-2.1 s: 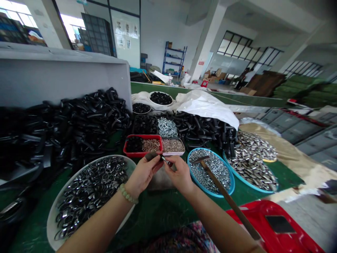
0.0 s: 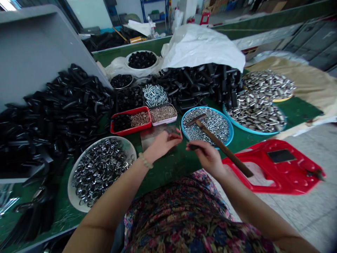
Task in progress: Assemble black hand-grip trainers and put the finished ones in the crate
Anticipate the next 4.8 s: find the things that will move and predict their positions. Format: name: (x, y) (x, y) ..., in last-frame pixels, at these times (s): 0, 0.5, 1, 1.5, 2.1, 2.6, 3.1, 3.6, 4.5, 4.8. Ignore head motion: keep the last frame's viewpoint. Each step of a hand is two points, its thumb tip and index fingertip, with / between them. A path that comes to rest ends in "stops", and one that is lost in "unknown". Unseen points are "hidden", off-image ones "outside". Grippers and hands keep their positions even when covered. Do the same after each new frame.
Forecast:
silver bolt: (188, 146) (210, 137) (175, 147) (164, 146) (172, 158) (171, 169) (166, 161) (165, 164) (162, 165) (165, 158)
black adjustment knob: (193, 148) (214, 144) (181, 154) (170, 149) (178, 161) (178, 169) (174, 163) (174, 169) (167, 172) (173, 161)
small metal ring bracket: hidden hidden hidden (158, 145) (166, 157) (163, 172) (161, 162) (159, 158) (160, 165) (161, 156)
left hand: (185, 142)/(184, 136) (200, 135)/(201, 133) (173, 144)/(174, 141) (151, 146)/(161, 149) (163, 161)/(167, 154) (163, 180)/(167, 168) (161, 165)/(162, 157) (160, 167)/(164, 159) (159, 165)/(161, 160) (154, 156)/(162, 149)
right hand: (196, 149)/(191, 142) (216, 146)/(213, 140) (184, 157)/(176, 153) (171, 152)/(170, 148) (177, 162)/(173, 158) (174, 170)/(172, 166) (173, 166)/(169, 161) (174, 169)/(171, 164) (172, 172)/(166, 168) (173, 164)/(169, 156)

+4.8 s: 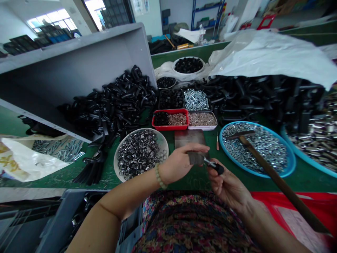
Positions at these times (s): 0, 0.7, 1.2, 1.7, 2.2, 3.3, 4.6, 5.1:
wooden-handled hammer: (271, 173) (271, 173) (271, 173) (271, 173) (271, 173) (271, 173) (271, 173) (271, 151)
silver bolt: (210, 163) (210, 152) (201, 153) (205, 153) (202, 160) hidden hidden hidden
black adjustment knob: (219, 169) (216, 159) (205, 160) (209, 161) (207, 166) hidden hidden hidden
small metal ring bracket: (206, 160) (208, 149) (201, 152) (205, 152) (201, 158) hidden hidden hidden
black slotted grip handle: hidden hidden (113, 110) (181, 149) (190, 156) (184, 145) (191, 145) (190, 145)
left hand: (199, 157)/(209, 153) (125, 113)/(119, 114) (110, 110)/(106, 102) (189, 148)/(184, 135) (202, 154)/(197, 144) (190, 151)/(191, 143) (190, 152)/(189, 140) unknown
right hand: (220, 171)/(214, 162) (217, 160)/(215, 154) (210, 164)/(202, 157) (216, 167)/(205, 159) (210, 168)/(204, 162) (189, 135)/(189, 135) (193, 139)/(192, 140) (243, 141)/(249, 138)

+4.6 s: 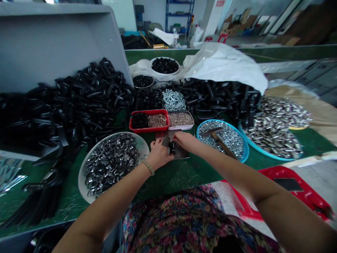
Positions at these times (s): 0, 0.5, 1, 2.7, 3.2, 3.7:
wooden-handled hammer: (229, 153) (242, 146) (220, 151) (243, 151) stops
black slotted grip handle: (172, 146) (171, 146) (171, 146) hidden hidden (171, 157)
right hand: (173, 140)/(173, 141) (214, 138)/(218, 134) (198, 141)/(196, 135) (259, 136)/(261, 133) (205, 145)/(208, 141) (187, 155)/(185, 150)

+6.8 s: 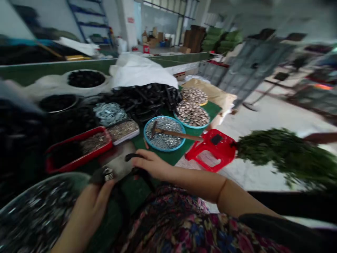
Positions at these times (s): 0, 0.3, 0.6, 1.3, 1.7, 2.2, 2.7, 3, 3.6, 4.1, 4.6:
black slotted grip handle: hidden (120, 204) (118, 204) (117, 210) (87, 179) (112, 175) (112, 175) (112, 175) (117, 170) (125, 161) (125, 159)
black plain grip handle: (143, 173) (130, 201) (131, 201) (109, 213) (92, 194) (73, 172) (73, 172) (73, 172) (94, 163) (109, 158) (106, 158)
steel coil spring: hidden (118, 174) (119, 173) (119, 173) (98, 162) (124, 161) (124, 161) (124, 161) (124, 161) hidden hidden
right hand: (131, 160)/(133, 165) (116, 165)/(128, 174) (112, 169)/(125, 176) (115, 169)/(123, 179) (95, 141)/(99, 141) (93, 134)/(94, 132) (128, 154)/(129, 156) (128, 155)/(130, 155) (131, 157)/(126, 150) (131, 160)/(125, 154) (143, 145)/(137, 138)

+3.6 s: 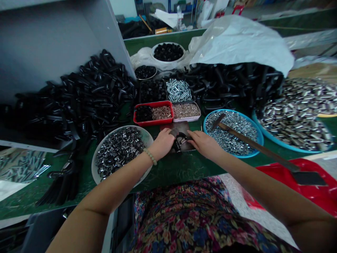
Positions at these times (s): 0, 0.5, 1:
black slotted grip handle: (175, 145) (182, 141) (182, 139)
black plain grip handle: (179, 135) (190, 136) (186, 135)
left hand: (175, 138)/(176, 137) (185, 145)/(180, 136) (187, 143)/(184, 133)
right hand: (189, 141)/(186, 132) (188, 143)/(184, 135) (205, 135)/(201, 125)

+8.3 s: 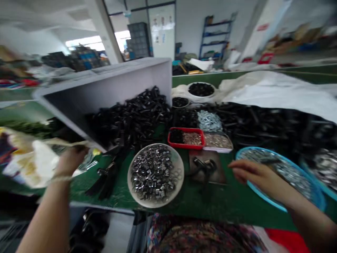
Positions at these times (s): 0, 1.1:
left hand: (102, 153)/(104, 159) (211, 148)/(208, 148)
right hand: (235, 172)/(227, 170) (215, 155)/(211, 152)

